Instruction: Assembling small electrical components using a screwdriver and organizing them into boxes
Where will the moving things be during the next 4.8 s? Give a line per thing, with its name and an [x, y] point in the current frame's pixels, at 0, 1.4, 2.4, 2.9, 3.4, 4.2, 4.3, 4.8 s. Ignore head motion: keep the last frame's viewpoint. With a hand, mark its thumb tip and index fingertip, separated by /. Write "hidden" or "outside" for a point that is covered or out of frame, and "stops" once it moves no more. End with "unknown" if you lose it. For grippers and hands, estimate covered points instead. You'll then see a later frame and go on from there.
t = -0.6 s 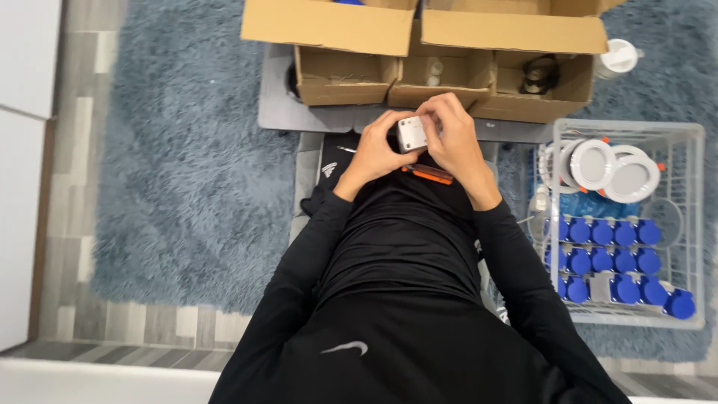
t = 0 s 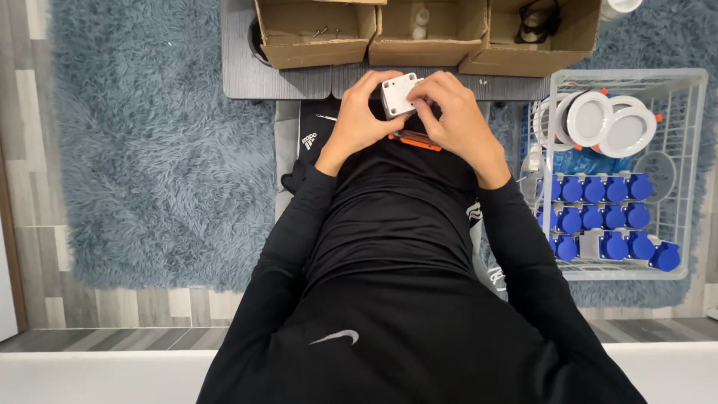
white plastic socket housing: [399, 95] [399, 100] [398, 113] [396, 116] [398, 135] [400, 148] stops
left hand: [406, 115]/[402, 77] [403, 123]/[399, 79] [397, 135]/[394, 89] [385, 131]/[383, 82] [388, 157]/[394, 103] [392, 171]/[403, 118] [393, 172]/[405, 119] [396, 176]/[407, 123]
right hand: [416, 100]/[412, 101] [430, 91]/[423, 88] [416, 114]/[404, 87] [400, 148]/[405, 93] [403, 171]/[400, 92] [400, 193]/[398, 96] stops

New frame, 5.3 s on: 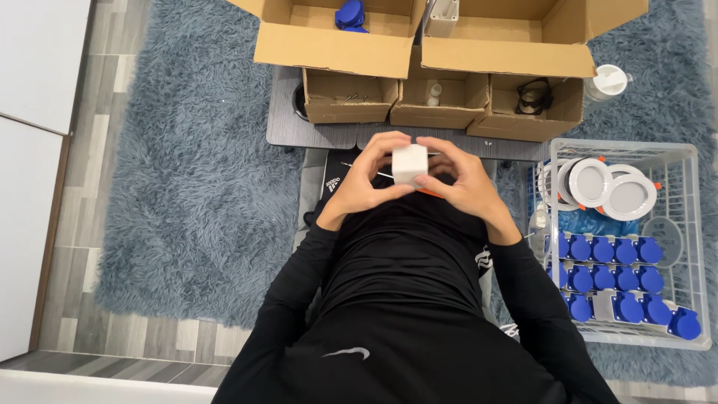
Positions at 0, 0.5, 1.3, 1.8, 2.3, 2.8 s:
left hand: [411, 192]/[409, 144] [400, 169]/[404, 135] [409, 182]/[406, 135] [409, 183]/[403, 132] [410, 181]/[406, 134] [404, 175]/[407, 141]
right hand: [417, 182]/[418, 141] [414, 183]/[418, 134] [424, 169]/[423, 136] [425, 171]/[428, 130] [424, 170]/[426, 129] [417, 184]/[416, 143]

